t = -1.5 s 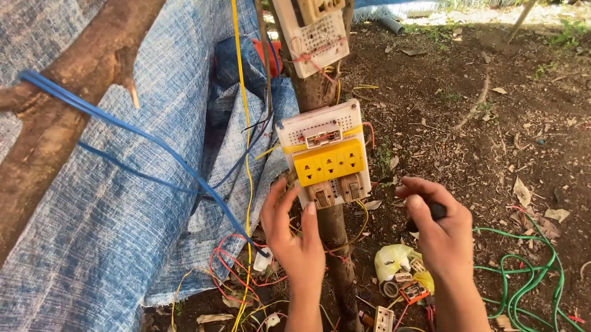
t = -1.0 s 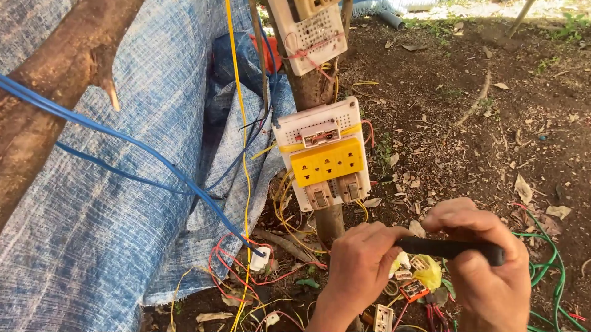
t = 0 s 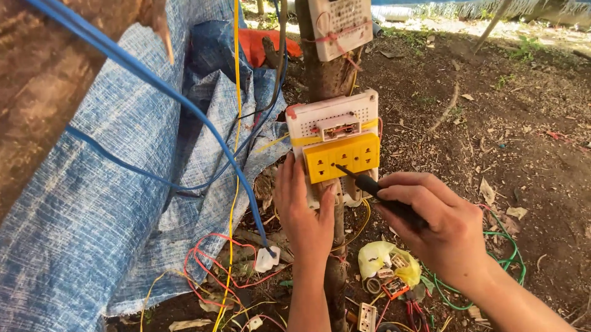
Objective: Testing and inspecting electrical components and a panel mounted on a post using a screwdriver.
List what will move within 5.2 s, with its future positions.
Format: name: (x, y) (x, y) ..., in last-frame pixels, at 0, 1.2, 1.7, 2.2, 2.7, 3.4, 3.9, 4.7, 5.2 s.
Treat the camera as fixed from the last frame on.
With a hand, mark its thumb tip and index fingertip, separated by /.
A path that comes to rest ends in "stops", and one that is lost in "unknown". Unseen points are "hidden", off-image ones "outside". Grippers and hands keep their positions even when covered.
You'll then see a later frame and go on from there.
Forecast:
black-handled screwdriver: (383, 195) (366, 196) (363, 206) (361, 206) (367, 197) (364, 188) (358, 188) (356, 184) (427, 179)
left hand: (329, 188)/(297, 158) (366, 201)/(356, 194) (369, 197)/(356, 190) (367, 196)/(359, 187) (330, 190)/(299, 162) (332, 186)/(295, 165) (338, 187)/(292, 160) (333, 186)/(306, 159) (325, 185)/(302, 163)
right hand: (377, 208)/(383, 195) (352, 223)/(400, 215) (351, 229)/(373, 208) (384, 227)/(360, 219) (360, 216)/(415, 229) (368, 204)/(387, 191) (361, 207)/(387, 206) (362, 208)/(361, 181) (430, 195)/(428, 169)

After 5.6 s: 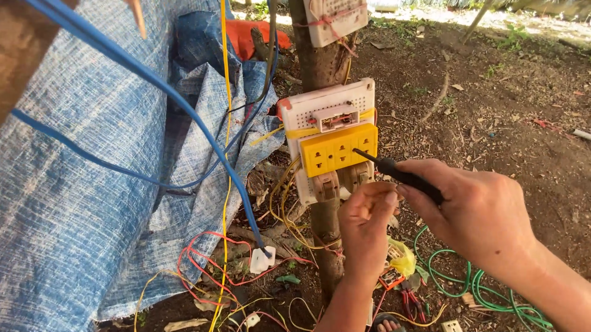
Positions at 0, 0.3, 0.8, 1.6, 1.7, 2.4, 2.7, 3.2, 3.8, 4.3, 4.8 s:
left hand: (396, 197)/(396, 191) (393, 191)/(407, 193) (390, 186)/(409, 169) (386, 188)/(405, 172) (386, 187)/(406, 167) (387, 185)/(392, 162) (390, 185)/(393, 162) (388, 182)/(394, 157) (392, 183)/(396, 157) (392, 183)/(394, 157) (399, 182)/(402, 156)
right hand: (405, 188)/(401, 167) (400, 190)/(399, 169) (407, 213)/(418, 189) (416, 187)/(412, 182) (395, 200)/(425, 196) (407, 194)/(426, 193) (410, 194)/(422, 186) (401, 198)/(416, 174) (437, 195)/(419, 180) (418, 193)/(434, 182) (414, 186)/(456, 196)

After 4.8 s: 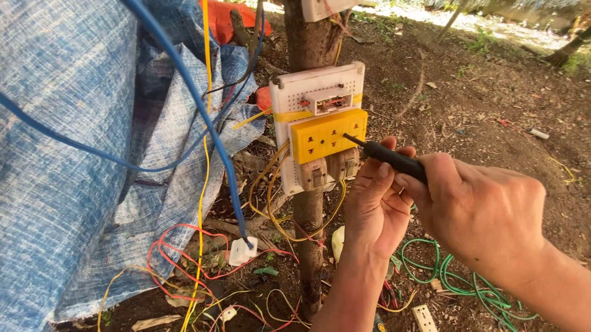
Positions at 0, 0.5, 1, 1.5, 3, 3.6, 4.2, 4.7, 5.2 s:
black-handled screwdriver: (393, 160) (383, 157) (376, 155) (381, 156) (351, 154) (343, 156) (382, 147) (416, 226) (404, 247)
left hand: (388, 167)/(391, 143) (371, 165)/(390, 169) (321, 174)/(302, 162) (330, 177)/(303, 164) (332, 178)/(291, 157) (328, 177)/(290, 157) (322, 184)/(286, 156) (337, 231)/(322, 194) (342, 242)/(338, 209)
right hand: (403, 172)/(443, 182) (415, 166)/(408, 152) (403, 185)/(400, 150) (388, 170)/(409, 166) (352, 166)/(374, 153) (357, 175)/(377, 170) (387, 154)/(391, 130) (392, 230)/(392, 222) (383, 244)/(379, 229)

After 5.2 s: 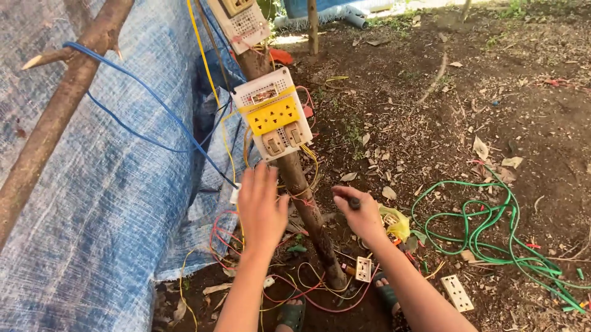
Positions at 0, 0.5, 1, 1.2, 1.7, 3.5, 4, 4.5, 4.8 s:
black-handled screwdriver: (353, 202) (346, 219) (341, 222) (344, 222) (346, 223) (407, 269) hidden hidden hidden
orange socket block: (387, 249) (387, 249) (387, 249) (387, 249) (387, 249) (387, 249) (387, 249) (393, 256) (381, 262)
left hand: (285, 195)/(276, 170) (290, 191)/(286, 175) (297, 181)/(300, 171) (301, 190)/(301, 179) (302, 185)/(307, 174) unknown
right hand: (334, 201)/(332, 190) (332, 211)/(329, 202) (327, 213)/(323, 205) (330, 215)/(328, 207) (333, 217)/(331, 208) (402, 273)/(400, 268) (384, 251)/(405, 238) (383, 256)/(403, 245) (374, 265)/(393, 245)

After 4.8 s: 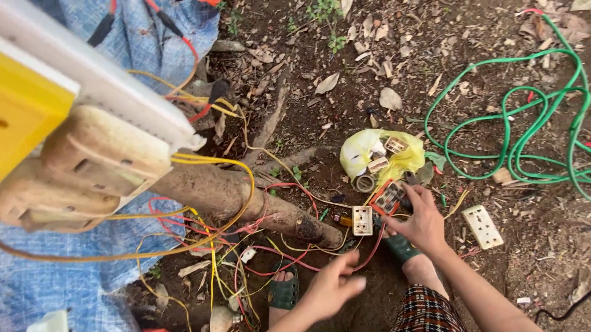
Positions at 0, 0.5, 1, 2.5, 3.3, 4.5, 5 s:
black-handled screwdriver: hidden (401, 250) (403, 304) (348, 311) outside outside outside
orange socket block: (388, 198) (377, 242) outside outside outside outside outside
left hand: (363, 281)/(358, 253) (367, 233)/(377, 232) (352, 316)/(351, 260) outside/(251, 309) outside/(280, 293) outside/(290, 312) outside/(269, 294)
right hand: (382, 217)/(405, 183) (385, 271)/(392, 220) (382, 330)/(360, 312) (325, 328)/outside outside outside outside

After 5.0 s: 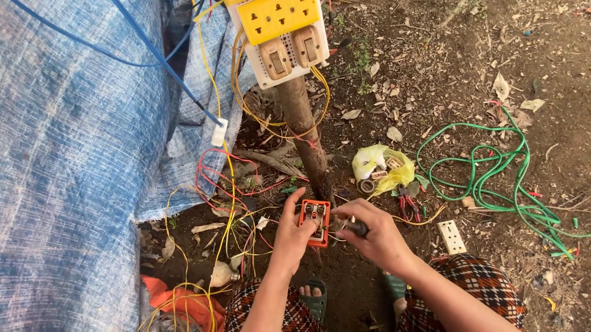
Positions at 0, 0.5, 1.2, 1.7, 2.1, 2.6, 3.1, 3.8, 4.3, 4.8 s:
black-handled screwdriver: (355, 227) (346, 227) (358, 226) (357, 229) (354, 228) (350, 228) (346, 234) (353, 240) (358, 244) (357, 246)
orange socket block: (314, 223) (316, 220) (320, 221) (326, 218) (320, 223) (312, 222) (313, 227) (325, 236) (327, 239) (327, 242)
left hand: (316, 222)/(305, 188) (322, 229)/(305, 189) (321, 222)/(316, 191) (322, 219)/(313, 183) (320, 228)/(316, 197) (308, 225)/(306, 194) (307, 229)/(314, 199) (313, 236)/(318, 219) (315, 234)/(314, 205) (322, 235)/(318, 235)
right hand: (335, 235)/(333, 213) (331, 233)/(331, 238) (332, 229)/(331, 228) (335, 222)/(334, 219) (329, 230)/(327, 223) (326, 231)/(322, 224) (321, 238)/(317, 235) (332, 237)/(326, 235) (335, 237)/(328, 229) (335, 238)/(327, 234)

